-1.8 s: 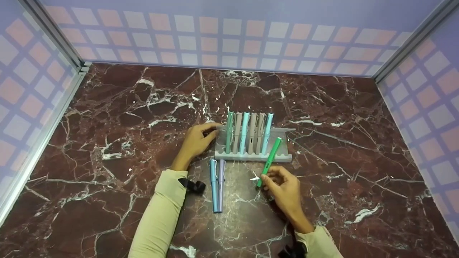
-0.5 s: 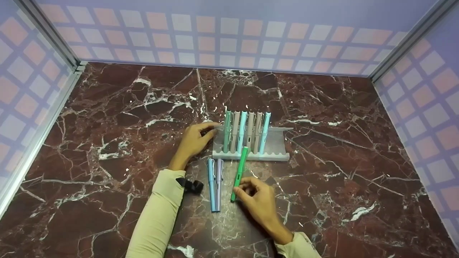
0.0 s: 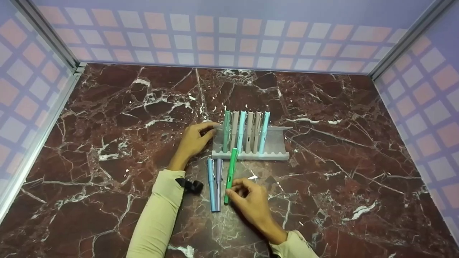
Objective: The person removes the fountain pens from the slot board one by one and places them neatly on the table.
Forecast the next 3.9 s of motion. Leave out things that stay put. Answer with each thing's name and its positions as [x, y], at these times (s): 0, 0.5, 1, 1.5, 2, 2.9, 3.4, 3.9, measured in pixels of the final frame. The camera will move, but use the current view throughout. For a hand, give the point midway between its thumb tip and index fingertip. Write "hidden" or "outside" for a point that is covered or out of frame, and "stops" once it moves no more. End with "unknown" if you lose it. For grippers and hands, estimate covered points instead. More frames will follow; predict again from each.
bright green fountain pen: [231, 176] [230, 177] [230, 181] [230, 183] [227, 185] stops

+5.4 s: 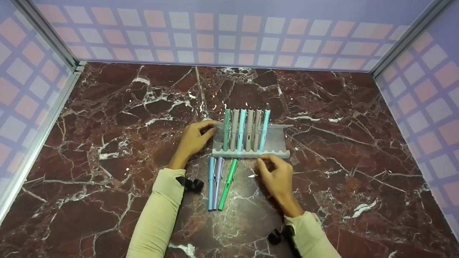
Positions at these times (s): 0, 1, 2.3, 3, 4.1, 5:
light blue fountain pen: [265, 130] [265, 130] [265, 130] [265, 130] [276, 129] [277, 129]
right hand: [256, 156] [267, 144] [264, 137] [260, 142] [267, 137] [269, 139]

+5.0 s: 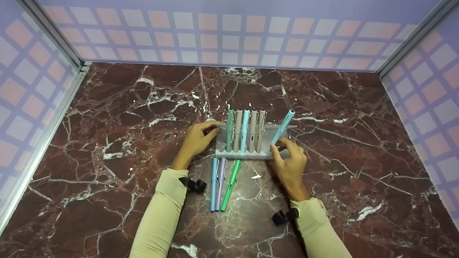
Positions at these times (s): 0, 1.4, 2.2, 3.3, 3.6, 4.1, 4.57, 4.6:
light blue fountain pen: [281, 130] [269, 169] [266, 171] [244, 185] [240, 186] [235, 186] stops
right hand: [272, 140] [258, 178] [257, 181] [240, 196] [235, 196] [233, 196] stops

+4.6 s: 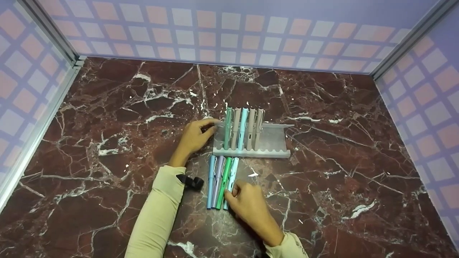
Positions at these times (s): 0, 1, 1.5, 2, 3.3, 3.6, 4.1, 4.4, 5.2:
beige fountain pen: [258, 130] [258, 130] [258, 130] [258, 130] [258, 130] [258, 129] [259, 129] [263, 129] [268, 128]
right hand: [228, 191] [242, 165] [253, 149] [260, 139] [255, 137] [254, 137] [255, 136] [257, 135] [261, 133]

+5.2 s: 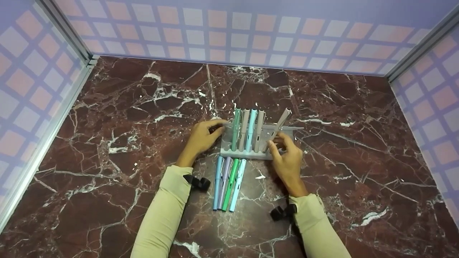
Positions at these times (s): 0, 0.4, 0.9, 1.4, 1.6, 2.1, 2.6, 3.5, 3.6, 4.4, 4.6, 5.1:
beige fountain pen: [277, 130] [286, 130] [285, 136] [285, 148] [286, 150] [291, 157] [290, 158] [276, 168] [273, 170] [255, 179] [251, 182] [247, 186]
right hand: [270, 135] [276, 135] [276, 142] [276, 153] [277, 156] [282, 162] [281, 163] [270, 173] [266, 176] [250, 185] [247, 186] [243, 192]

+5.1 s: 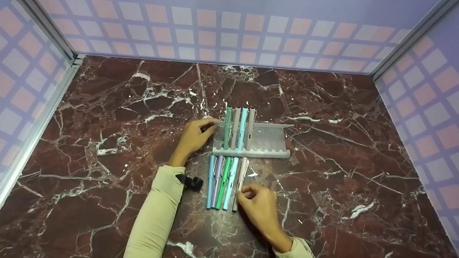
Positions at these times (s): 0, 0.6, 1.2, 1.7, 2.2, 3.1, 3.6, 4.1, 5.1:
right hand: [236, 190] [233, 189] [235, 183] [238, 176] [250, 154] [259, 143] [259, 134] [254, 135] [246, 141]

